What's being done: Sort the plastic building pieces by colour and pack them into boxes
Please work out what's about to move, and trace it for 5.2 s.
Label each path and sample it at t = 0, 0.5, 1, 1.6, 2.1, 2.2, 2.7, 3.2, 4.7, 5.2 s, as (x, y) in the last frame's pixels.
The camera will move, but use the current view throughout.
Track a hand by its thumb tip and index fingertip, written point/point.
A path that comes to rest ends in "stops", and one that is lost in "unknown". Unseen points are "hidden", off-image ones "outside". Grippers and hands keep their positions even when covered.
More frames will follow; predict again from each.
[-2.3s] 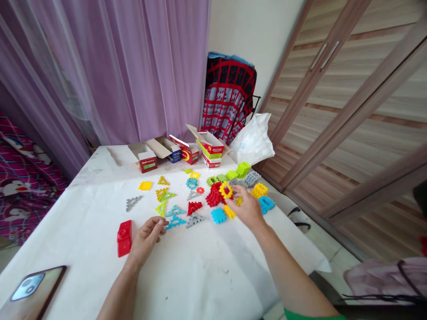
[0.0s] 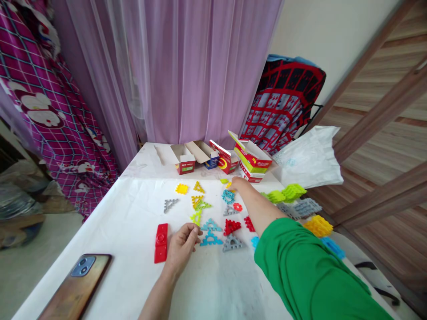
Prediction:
yellow square window piece: (230, 186) (218, 186) (208, 238) (204, 237) (208, 238) (209, 232) (230, 228) hidden (325, 226) (325, 226)
left hand: (198, 227)/(198, 233) (198, 226)/(199, 230) (203, 235)/(200, 232) (202, 231)/(200, 226) (205, 233)/(201, 235) (204, 232)/(199, 234) (200, 229)/(200, 230) (201, 230)/(199, 229) (195, 224)/(193, 224) (186, 221)/(190, 223)
right hand: (229, 192)/(231, 185) (224, 186)/(217, 184) (218, 235)/(203, 231) (210, 242)/(210, 232) (213, 231)/(210, 224) (210, 241)/(213, 224) (235, 239)/(238, 224) unknown

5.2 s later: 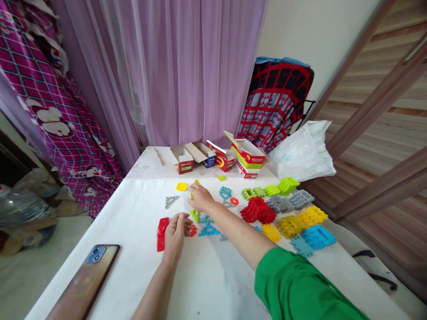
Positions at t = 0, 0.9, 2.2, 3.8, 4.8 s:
solid yellow square piece: (181, 187) (181, 190) (269, 229) stops
right hand: (189, 199)/(186, 191) (183, 193)/(183, 193) (275, 236)/(274, 229) (194, 198)/(193, 196) (224, 194)/(226, 189)

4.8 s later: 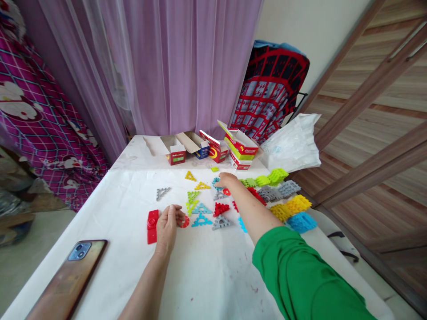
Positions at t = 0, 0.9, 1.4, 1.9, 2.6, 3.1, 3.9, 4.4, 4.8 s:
light blue square piece with round hole: (217, 182) (200, 202) (193, 207) (198, 212) (223, 214) (328, 219) (315, 219) hidden hidden
left hand: (174, 204)/(181, 209) (187, 208)/(186, 205) (190, 209)/(186, 210) (195, 214)/(190, 211) (195, 214)/(193, 216) (196, 215)/(191, 214) (196, 214)/(190, 215) (186, 209)/(186, 214) (183, 209)/(185, 213)
right hand: (217, 186)/(219, 180) (202, 195)/(196, 192) (193, 218)/(197, 200) (199, 205)/(192, 200) (219, 226)/(218, 206) (334, 228)/(321, 211) (323, 216)/(313, 202) (226, 186)/(223, 182) (215, 189)/(214, 185)

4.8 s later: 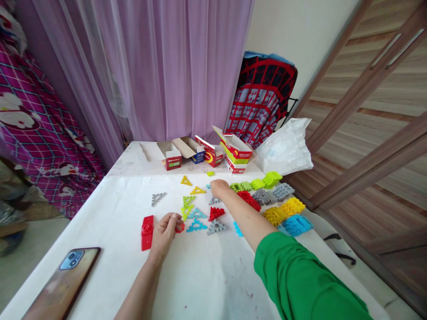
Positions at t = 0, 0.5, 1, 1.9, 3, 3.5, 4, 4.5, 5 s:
light blue square piece with round hole: (209, 187) (201, 204) (200, 221) (220, 234) (307, 220) (310, 222) stops
left hand: (177, 214)/(180, 218) (185, 215)/(184, 213) (201, 224)/(195, 220) (220, 232)/(216, 236) (182, 225)/(181, 221) (179, 225)/(179, 219) (191, 211)/(189, 203) (192, 203)/(195, 201) (186, 184)/(183, 179)
right hand: (210, 193)/(210, 189) (201, 212)/(194, 199) (206, 228)/(197, 207) (221, 246)/(218, 226) (315, 225)/(305, 212) (253, 219)/(245, 216) (224, 225)/(216, 224) (221, 226)/(214, 225) (227, 221)/(220, 219)

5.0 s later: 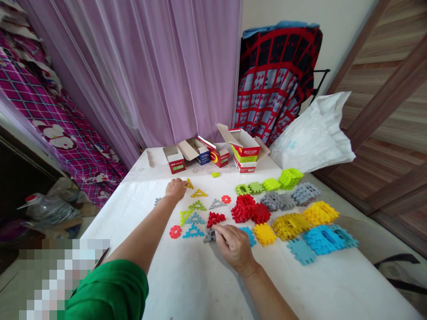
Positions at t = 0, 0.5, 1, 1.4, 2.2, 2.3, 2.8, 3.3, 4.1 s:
yellow triangle piece: (189, 184) (187, 187) (177, 193) (195, 189) (200, 193) stops
lime green triangle piece: (197, 206) (197, 206) (197, 206) (197, 206) (197, 206) (199, 205) (212, 189) (223, 188) (223, 188)
left hand: (188, 187)/(186, 182) (187, 187)/(184, 188) (177, 194)/(175, 193) (189, 191)/(188, 191) (195, 198)/(195, 197) (195, 204)/(195, 203) (210, 193)/(208, 193) (214, 189)/(212, 186) (186, 216)/(187, 217)

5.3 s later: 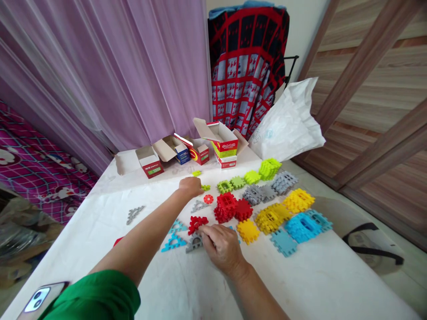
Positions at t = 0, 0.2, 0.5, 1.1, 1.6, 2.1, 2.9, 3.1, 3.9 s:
small lime green piece: (197, 173) (197, 173) (197, 173) (208, 184) stops
grey triangle piece: (134, 213) (134, 213) (134, 213) (135, 211) (135, 209) (184, 208) (198, 206) (198, 206) (196, 212)
left hand: (203, 191)/(199, 188) (196, 179)/(195, 176) (197, 177)/(194, 171) (166, 192)/(165, 189) (143, 210)/(139, 209) (184, 202)/(180, 199) (194, 210)/(193, 205) (195, 211)/(193, 205) (124, 256)/(105, 244)
right hand: (205, 232)/(198, 232) (205, 233)/(197, 233) (204, 234)/(197, 234) (205, 235)/(197, 232) (198, 243)/(191, 241) (200, 250)/(191, 247) (200, 248)/(191, 246) (200, 248)/(190, 246) (195, 256)/(186, 254)

